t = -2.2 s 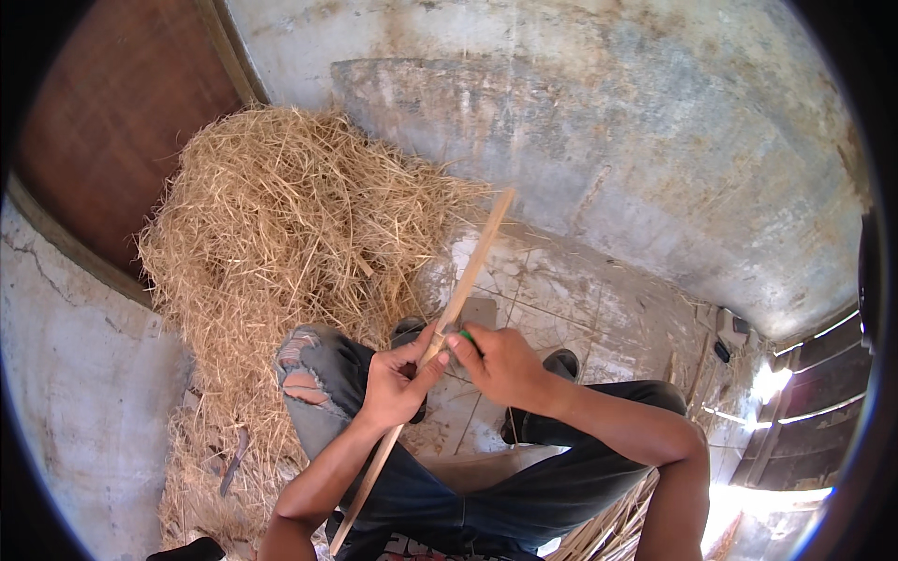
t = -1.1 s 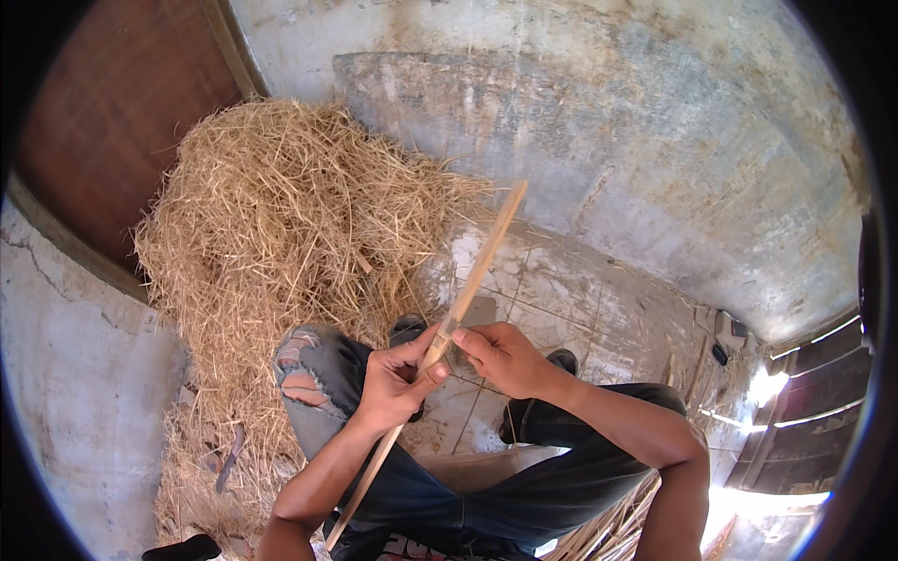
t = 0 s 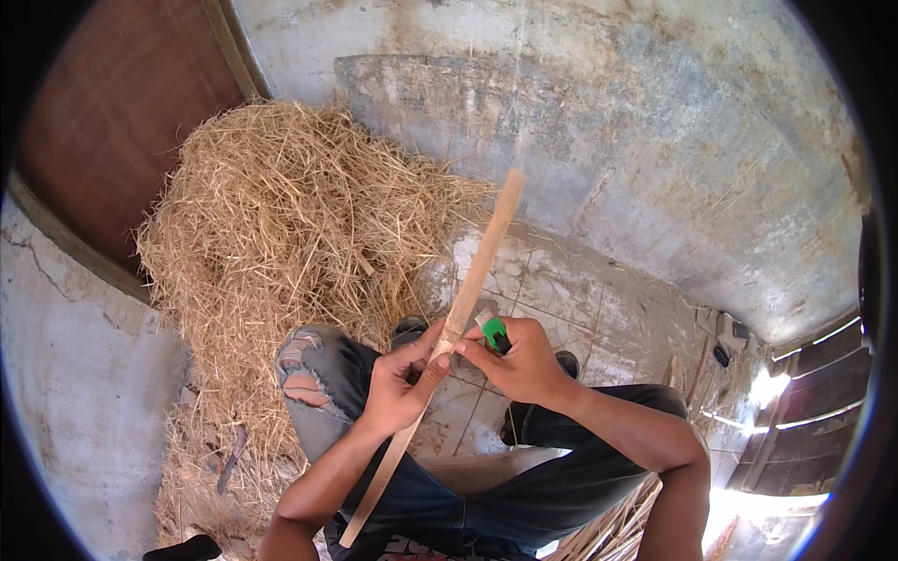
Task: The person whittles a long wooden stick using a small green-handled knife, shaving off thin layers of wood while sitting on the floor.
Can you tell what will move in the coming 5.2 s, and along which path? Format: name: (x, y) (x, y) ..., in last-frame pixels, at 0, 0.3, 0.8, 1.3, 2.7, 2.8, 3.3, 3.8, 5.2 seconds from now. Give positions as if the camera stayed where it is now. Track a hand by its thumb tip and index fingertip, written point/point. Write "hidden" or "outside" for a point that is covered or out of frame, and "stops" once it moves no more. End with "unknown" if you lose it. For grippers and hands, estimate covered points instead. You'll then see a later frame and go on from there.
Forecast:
long flat wooden stick: (443, 348) (429, 338) (443, 348) (445, 348) (454, 380) (455, 375) (441, 365) (448, 374) (452, 380)
small green-handled knife: (495, 334) (487, 346) (494, 335) (498, 330) (646, 215) (602, 231) (479, 341) (624, 230) (629, 237)
left hand: (445, 360)/(439, 322) (428, 347)/(428, 314) (442, 356)/(447, 323) (447, 360)/(452, 328) (453, 386)/(462, 368) (451, 382)/(460, 364) (441, 376)/(444, 358) (448, 386)/(453, 366) (452, 393)/(455, 372)
right hand: (462, 352)/(469, 343) (450, 369)/(463, 358) (462, 351)/(471, 343) (466, 346)/(475, 337) (633, 213)/(632, 234) (599, 234)/(601, 252) (476, 339)/(496, 337) (612, 226)/(619, 248) (623, 227)/(615, 246)

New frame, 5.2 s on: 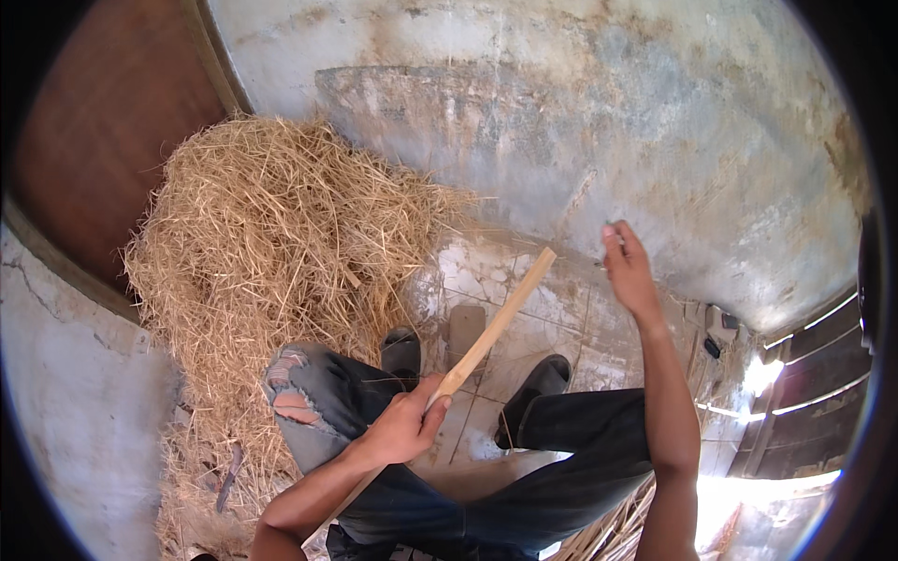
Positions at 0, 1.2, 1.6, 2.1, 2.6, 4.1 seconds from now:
long flat wooden stick: (445, 390) (437, 376) (434, 375) (435, 373) (430, 361) (430, 367)
small green-handled knife: (616, 238) (491, 312) (501, 296) (465, 339) (464, 348) (460, 354)
left hand: (445, 402)/(447, 381) (442, 385)/(445, 366) (443, 387)/(445, 365) (439, 384)/(442, 356) (439, 374)/(441, 347) (442, 363)/(448, 350)
right hand: (609, 229)/(602, 249) (488, 310)/(496, 327) (507, 284)/(513, 307) (474, 325)/(479, 338) (466, 338)/(473, 360) (453, 365)/(466, 356)

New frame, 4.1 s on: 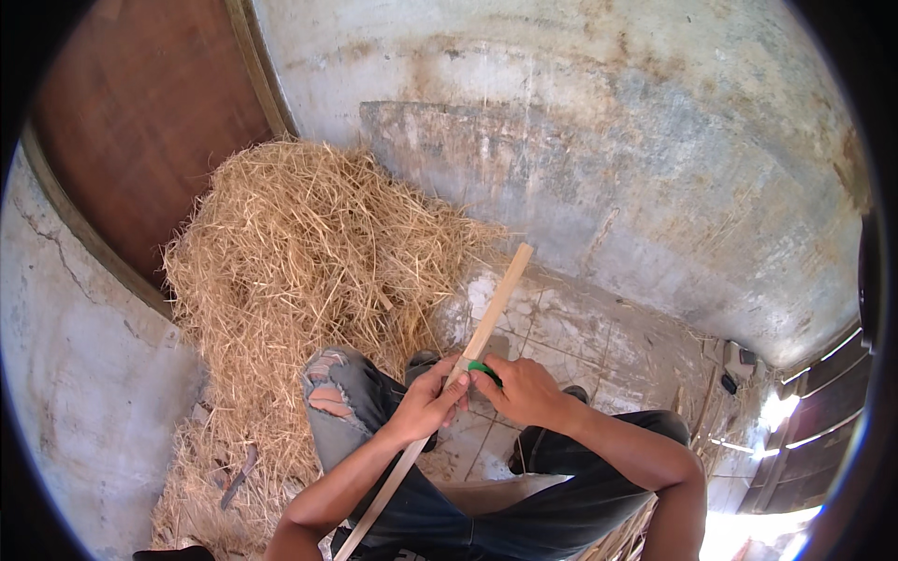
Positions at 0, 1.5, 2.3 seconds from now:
small green-handled knife: (481, 369) (477, 379) (509, 335)
left hand: (464, 376)/(471, 366) (461, 380)/(472, 390) (463, 376)/(474, 391)
right hand: (475, 378)/(487, 373) (470, 387)/(476, 388) (495, 347)/(511, 349)

